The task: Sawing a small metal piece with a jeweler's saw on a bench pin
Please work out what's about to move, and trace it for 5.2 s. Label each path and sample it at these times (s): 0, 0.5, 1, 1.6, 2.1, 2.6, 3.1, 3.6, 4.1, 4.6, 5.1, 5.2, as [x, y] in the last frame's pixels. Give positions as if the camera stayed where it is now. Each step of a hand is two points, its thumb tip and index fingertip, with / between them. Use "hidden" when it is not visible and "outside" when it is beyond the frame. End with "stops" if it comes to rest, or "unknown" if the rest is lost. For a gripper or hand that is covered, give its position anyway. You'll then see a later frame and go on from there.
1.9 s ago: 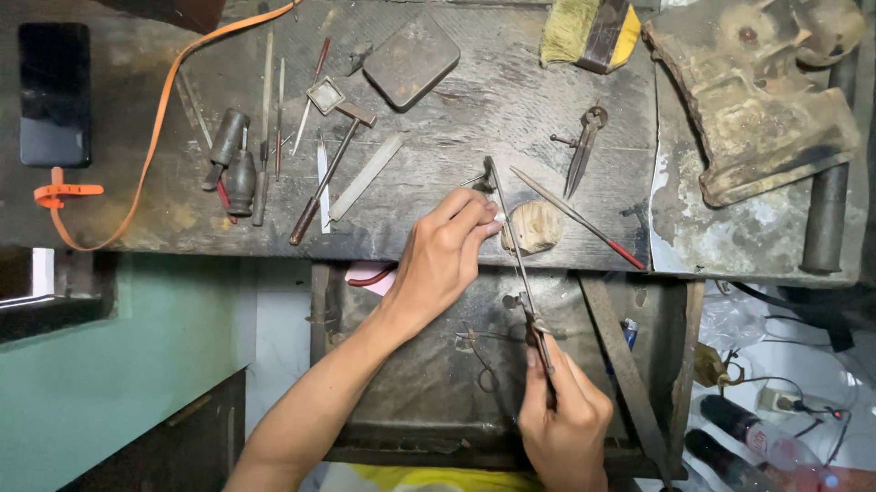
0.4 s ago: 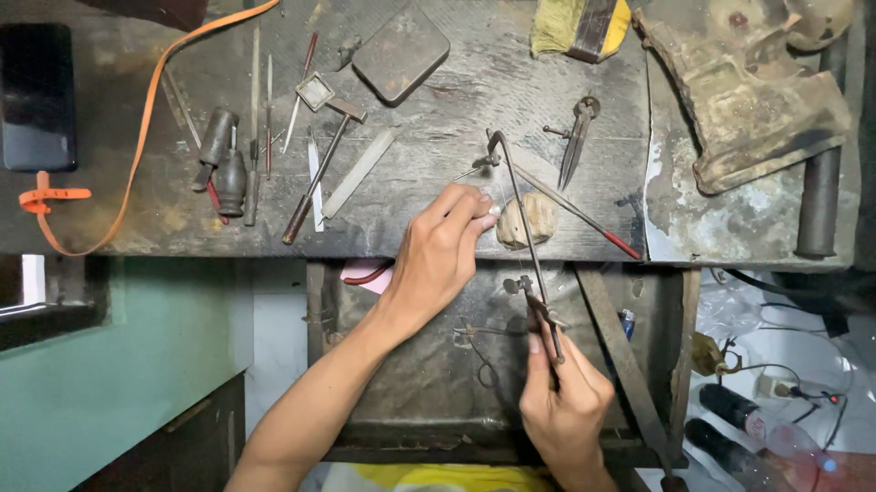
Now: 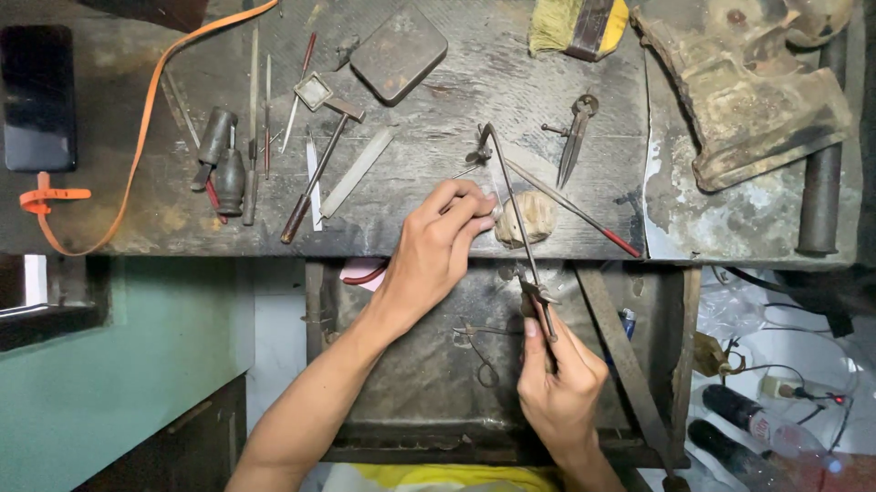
jeweler's saw: [523, 232] [522, 232] [516, 233] [510, 214] [525, 254] [513, 212] [519, 247] [521, 227] [516, 223] [511, 213] [522, 244] [514, 219]
left hand: [486, 215]/[489, 212] [486, 214]/[485, 207] [482, 215]/[482, 213] [472, 213]/[479, 220] [475, 213]/[475, 219] [473, 212]/[474, 222] [471, 214]/[472, 222] [483, 215]/[486, 211] [479, 217]/[479, 216] [475, 214]/[477, 219] stops
right hand: [531, 327]/[536, 300] [530, 324]/[537, 297] [524, 324]/[530, 298] [521, 306]/[520, 279] [541, 352]/[537, 318] [520, 303]/[521, 273] [528, 343]/[529, 314] [534, 324]/[536, 295] [527, 321]/[530, 293] [524, 305]/[524, 275] [532, 343]/[534, 311] [528, 322]/[529, 289]

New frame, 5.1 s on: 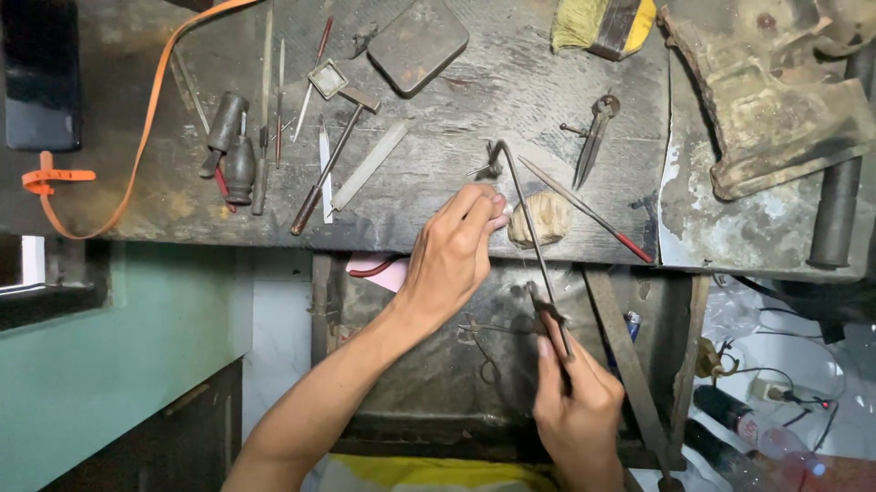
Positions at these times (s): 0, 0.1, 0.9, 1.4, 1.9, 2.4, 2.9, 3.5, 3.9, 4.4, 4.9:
jeweler's saw: [537, 246] [530, 220] [528, 209] [539, 231] [533, 230] [536, 232] [530, 227] [526, 210] [541, 237] [540, 233] [529, 241]
right hand: [543, 347]/[546, 315] [539, 325]/[542, 292] [529, 307]/[533, 279] [542, 331]/[547, 304] [541, 327]/[545, 300] [546, 325]/[548, 296] [540, 322]/[540, 293] [536, 303]/[536, 275] [550, 335]/[553, 309] [542, 330]/[547, 304] [533, 328]/[534, 304]

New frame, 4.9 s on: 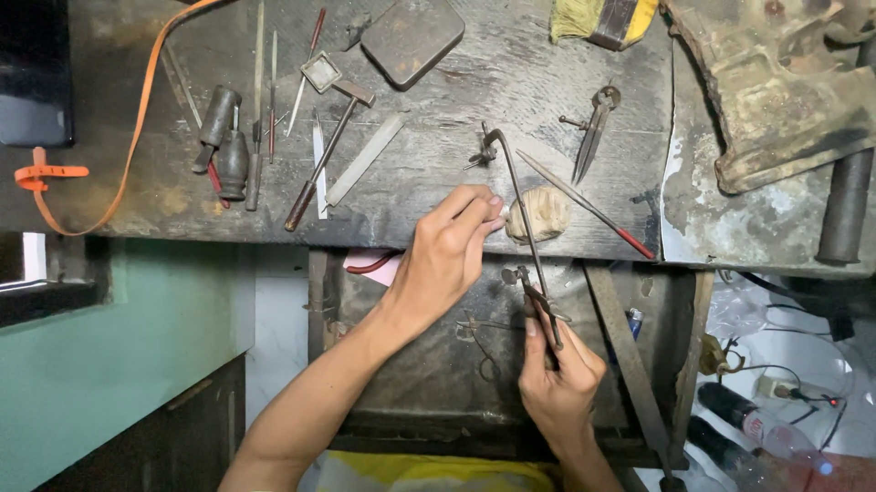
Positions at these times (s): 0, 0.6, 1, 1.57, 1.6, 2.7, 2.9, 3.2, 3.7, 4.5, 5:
jeweler's saw: [528, 236] [523, 226] [528, 218] [536, 230] [532, 218] [537, 237] [539, 242] [536, 254] [552, 244] [538, 231] [533, 231]
left hand: [491, 214]/[493, 220] [489, 219]/[493, 228] [490, 218]/[494, 229] [490, 218]/[494, 227] [491, 219]/[495, 227] [489, 218]/[495, 226] [491, 215]/[489, 230] [488, 216]/[491, 229] [500, 221]/[497, 224] [503, 220]/[505, 198] [504, 224]/[499, 214]
right hand: [532, 325]/[533, 301] [528, 316]/[526, 298] [521, 318]/[528, 292] [526, 328]/[531, 300] [523, 316]/[528, 289] [515, 325]/[522, 296] [519, 327]/[525, 300] [516, 335]/[525, 306] [527, 334]/[534, 309] [534, 319]/[530, 304] [532, 318]/[531, 297]

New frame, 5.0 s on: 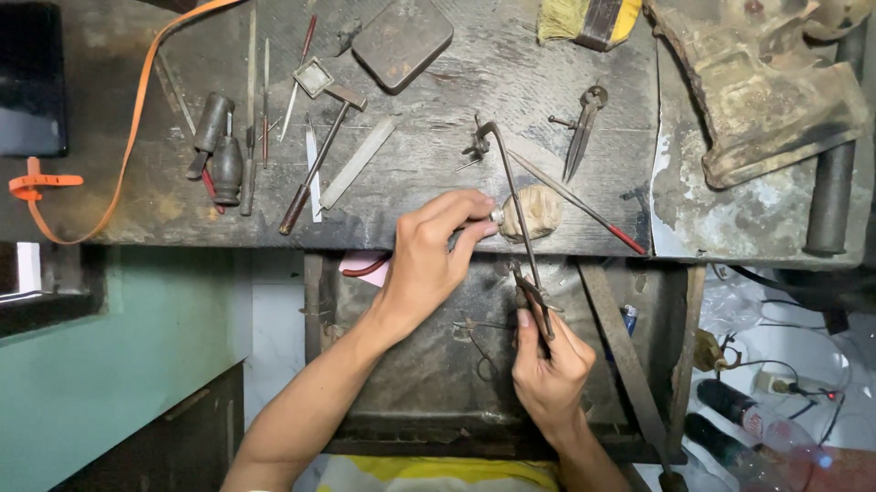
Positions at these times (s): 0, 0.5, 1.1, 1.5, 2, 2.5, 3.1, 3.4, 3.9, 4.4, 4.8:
jeweler's saw: [524, 230] [517, 229] [516, 230] [529, 248] [514, 216] [528, 243] [523, 225] [522, 220] [516, 217] [519, 231] [527, 247]
right hand: [525, 316]/[523, 295] [522, 322]/[523, 297] [528, 327]/[529, 301] [543, 355]/[545, 318] [526, 315]/[527, 284] [537, 345]/[541, 316] [530, 323]/[534, 296] [528, 317]/[533, 292] [524, 313]/[528, 289] [524, 325]/[527, 298] [530, 338]/[532, 312]

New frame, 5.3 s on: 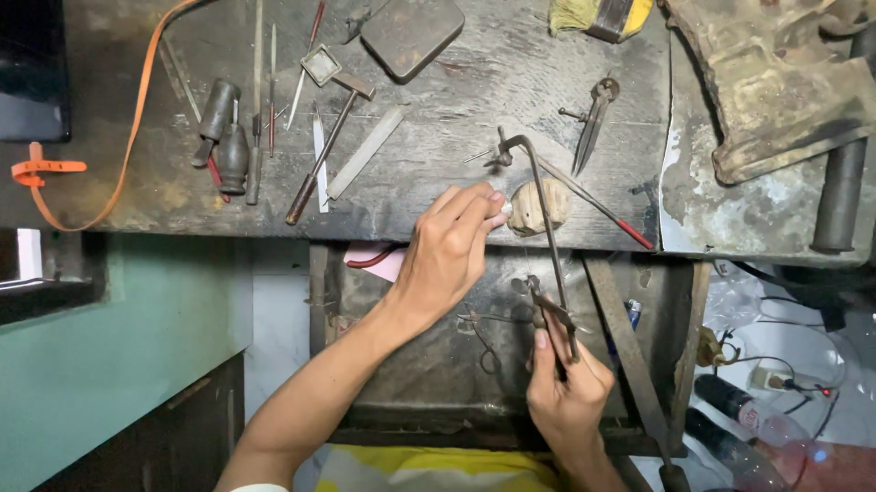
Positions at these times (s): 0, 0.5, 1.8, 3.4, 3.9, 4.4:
jeweler's saw: [550, 239] [536, 217] [543, 237] [628, 205] stops
left hand: [491, 212]/[493, 216] [492, 213]/[498, 209] [495, 210]/[495, 217] [516, 223]/[506, 209] [509, 213]/[515, 196] [505, 224]/[509, 191]
right hand: [543, 337]/[547, 311] [535, 315]/[538, 290] [538, 333]/[543, 302] unknown

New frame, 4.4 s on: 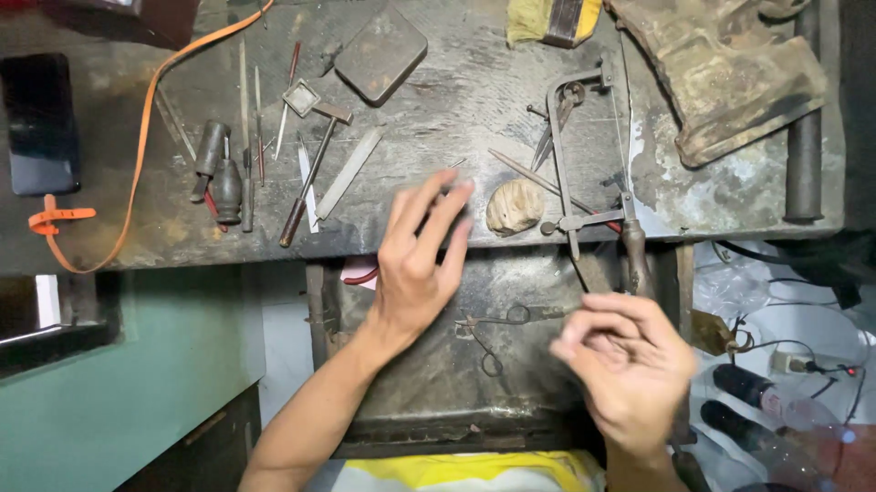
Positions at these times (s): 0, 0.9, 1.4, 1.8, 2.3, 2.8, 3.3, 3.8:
jeweler's saw: [589, 191] [589, 193] [606, 188] [513, 260] [520, 256] [595, 227] [501, 218] [492, 213]
off-white wax stick: [349, 174] [349, 174] [384, 191] [466, 271] [379, 197] [321, 164] stops
left hand: [474, 220]/[471, 187] [412, 251]/[399, 224] [384, 226]/[382, 212] [454, 301]/[463, 292] [383, 231]/[376, 212] [474, 203]/[473, 184] [476, 204]/[473, 197] [468, 200]/[469, 198]
right hand: [563, 341]/[590, 302] [627, 284]/[634, 275] [610, 292]/[624, 257] [529, 345]/[529, 315] [534, 345]/[534, 317] [554, 335]/[596, 279] [526, 306]/[531, 278] [516, 294]/[518, 268]

